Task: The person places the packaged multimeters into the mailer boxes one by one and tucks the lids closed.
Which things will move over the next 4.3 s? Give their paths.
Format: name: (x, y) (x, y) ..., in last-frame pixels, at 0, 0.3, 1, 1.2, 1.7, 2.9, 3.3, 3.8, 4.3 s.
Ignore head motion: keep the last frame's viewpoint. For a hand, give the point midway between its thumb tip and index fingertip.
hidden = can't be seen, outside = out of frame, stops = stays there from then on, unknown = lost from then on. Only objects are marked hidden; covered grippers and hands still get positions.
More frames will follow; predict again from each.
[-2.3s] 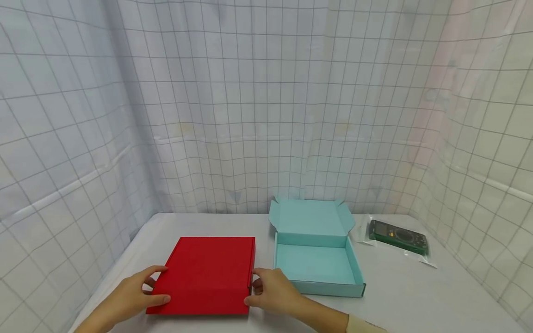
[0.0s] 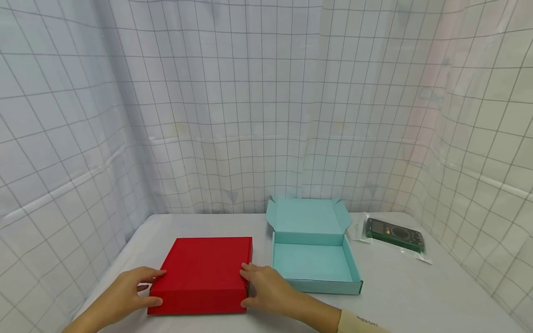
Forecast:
left hand: (157, 286) (160, 287) (160, 287) (160, 286) (161, 289) (159, 287) (164, 276) (177, 250) (191, 240)
right hand: (231, 288) (230, 288) (229, 288) (229, 288) (230, 288) (230, 287) (233, 280) (243, 259) (259, 243)

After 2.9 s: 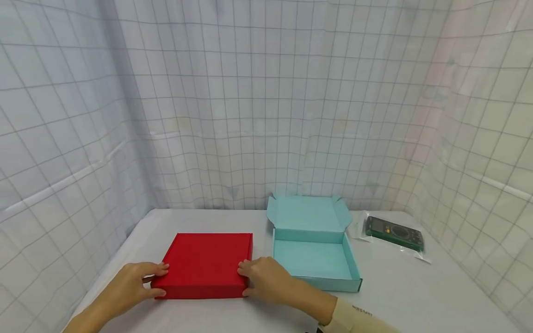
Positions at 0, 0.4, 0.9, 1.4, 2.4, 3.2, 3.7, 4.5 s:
left hand: (160, 282) (165, 271) (178, 245) (192, 236) (232, 225) (258, 232) (267, 235) (266, 255)
right hand: (230, 283) (233, 276) (243, 255) (260, 240) (297, 216) (327, 208) (344, 207) (366, 207)

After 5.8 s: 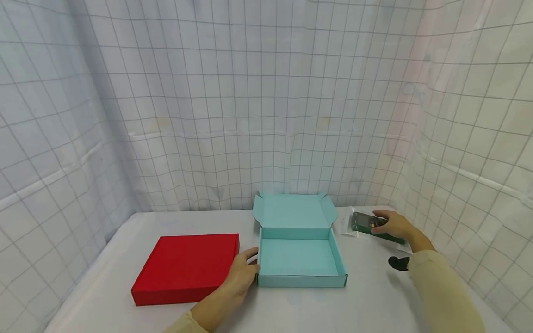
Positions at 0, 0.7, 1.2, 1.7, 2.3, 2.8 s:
green multimeter in plastic bag: (377, 228) (376, 230) (379, 233) (386, 231) (386, 219) (377, 213)
right hand: (363, 222) (362, 226) (365, 229) (373, 225) (371, 213) (361, 208)

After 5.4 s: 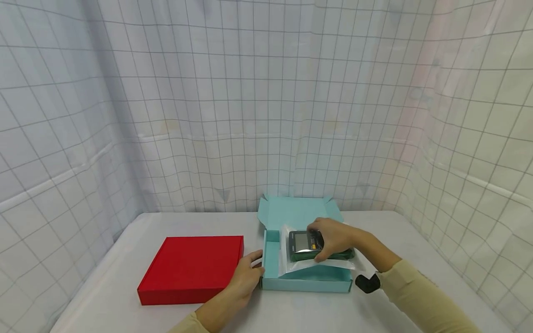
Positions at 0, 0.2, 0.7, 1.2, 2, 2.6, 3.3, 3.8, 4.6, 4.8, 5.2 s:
green multimeter in plastic bag: (320, 247) (317, 248) (309, 250) (303, 251) (301, 257) (302, 260) stops
left hand: (256, 258) (256, 258) (257, 258) (257, 258) (257, 258) (257, 258) (257, 259) (257, 259) (251, 237) (250, 230) (244, 212)
right hand: (300, 244) (298, 246) (291, 249) (284, 250) (284, 255) (285, 260) (287, 260) (288, 255) (297, 242) (302, 235) (314, 217)

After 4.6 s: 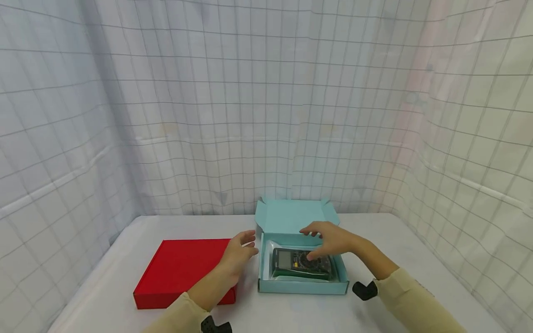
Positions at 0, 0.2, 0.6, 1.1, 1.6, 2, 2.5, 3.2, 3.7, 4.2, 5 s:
left hand: (249, 239) (247, 232) (241, 214) (239, 199) (245, 208) (251, 211) (253, 208) (259, 207) (257, 207) stops
right hand: (294, 244) (299, 237) (311, 219) (323, 205) (326, 212) (324, 214) (321, 213) (322, 212) (321, 215) stops

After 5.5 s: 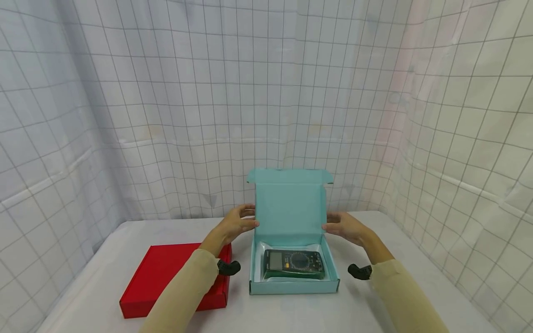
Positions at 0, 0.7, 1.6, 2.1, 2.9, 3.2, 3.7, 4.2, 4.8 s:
left hand: (250, 215) (250, 220) (250, 230) (250, 236) (244, 231) (244, 232) (244, 237) (243, 240) (241, 232)
right hand: (313, 220) (314, 223) (314, 233) (315, 237) (326, 233) (326, 236) (328, 242) (330, 245) (336, 239)

